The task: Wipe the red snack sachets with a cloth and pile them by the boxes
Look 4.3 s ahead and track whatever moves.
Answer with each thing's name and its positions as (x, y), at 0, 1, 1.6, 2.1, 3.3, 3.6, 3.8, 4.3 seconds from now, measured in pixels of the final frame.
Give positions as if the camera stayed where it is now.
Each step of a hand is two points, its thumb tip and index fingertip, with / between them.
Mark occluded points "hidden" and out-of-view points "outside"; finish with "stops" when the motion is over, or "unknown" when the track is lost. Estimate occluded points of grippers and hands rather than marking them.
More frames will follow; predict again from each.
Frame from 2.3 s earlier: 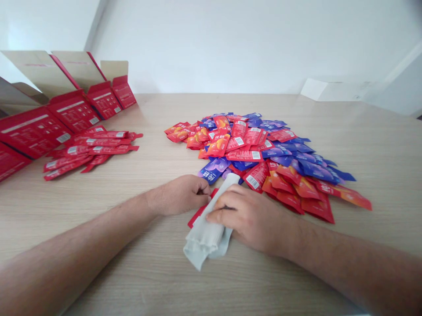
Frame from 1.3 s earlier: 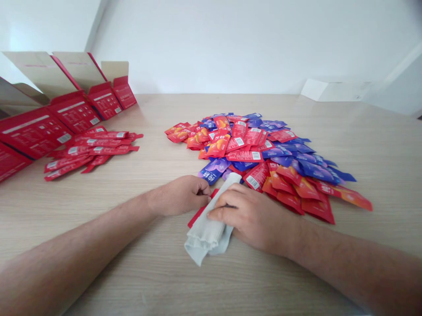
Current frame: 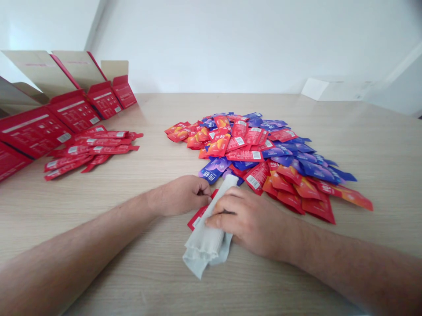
white cloth: (210, 232) (210, 230) (211, 225) (211, 225) (213, 219) (213, 217) (210, 228) (213, 218)
right hand: (220, 226)/(210, 224) (222, 223)/(209, 220) (221, 222)/(210, 219) (221, 222)/(210, 219) (224, 219)/(211, 216) (225, 218)/(211, 216) (223, 222)/(210, 219) (227, 218)/(211, 216)

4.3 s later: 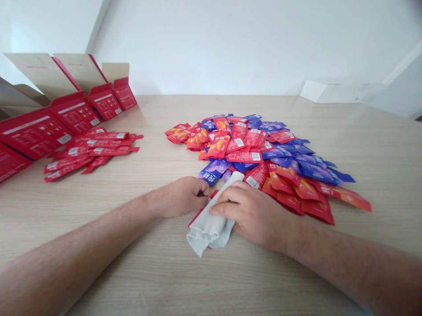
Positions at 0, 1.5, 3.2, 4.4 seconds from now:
white cloth: (213, 219) (210, 225) (200, 227) (196, 230)
red snack sachet: (201, 211) (201, 212) hidden (142, 147)
left hand: (209, 203)/(207, 208) (208, 203)/(207, 209) (151, 147)/(152, 139) (167, 158)/(168, 139)
right hand: (226, 218)/(211, 216) (223, 222)/(210, 219) (219, 218)/(198, 215) (213, 223)/(194, 218)

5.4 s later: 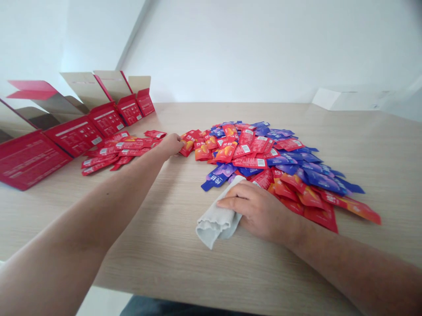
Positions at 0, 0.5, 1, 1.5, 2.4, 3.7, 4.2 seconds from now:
white cloth: (218, 217) (224, 221) (229, 191) (221, 204) (215, 213) (219, 206) (215, 218)
red snack sachet: (187, 147) (190, 150) (204, 194) (207, 205) (203, 215) (212, 204) (211, 209)
left hand: (186, 147)/(183, 146) (189, 143)/(187, 145) (219, 186)/(216, 188) (214, 196)/(217, 200) (207, 207)/(210, 210) (217, 197)/(216, 200) (216, 197)/(216, 200)
right hand: (232, 210)/(218, 207) (239, 213)/(223, 208) (242, 193)/(230, 183) (228, 203)/(218, 200) (222, 209)/(213, 207) (225, 209)/(217, 205) (222, 213)/(214, 209)

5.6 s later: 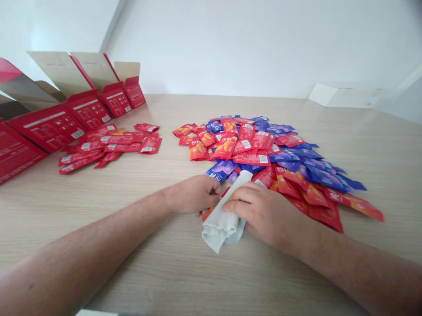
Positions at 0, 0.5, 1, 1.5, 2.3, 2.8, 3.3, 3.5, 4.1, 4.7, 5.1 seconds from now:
white cloth: (225, 216) (221, 234) (225, 216) (220, 230) (225, 217) (222, 221) (221, 225) (221, 223) (224, 219) stops

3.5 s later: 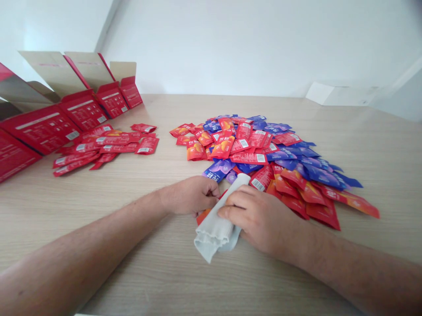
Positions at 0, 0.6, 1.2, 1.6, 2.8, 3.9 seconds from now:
white cloth: (218, 222) (221, 218) (220, 219) (222, 216) (216, 231) (215, 234)

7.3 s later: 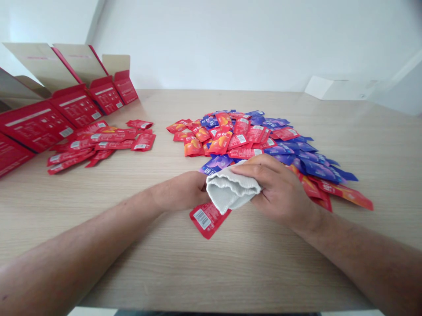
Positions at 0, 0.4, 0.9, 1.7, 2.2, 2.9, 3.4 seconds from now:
white cloth: (231, 186) (217, 205) (211, 223) (212, 221) (214, 208) (213, 210) (208, 227)
red snack sachet: (209, 213) (204, 206) stops
right hand: (242, 183)/(231, 172) (227, 204)/(216, 201) (221, 213)/(212, 210) (222, 214)/(212, 212) (224, 209)/(213, 207) (221, 214)/(213, 210) (218, 222)/(209, 217)

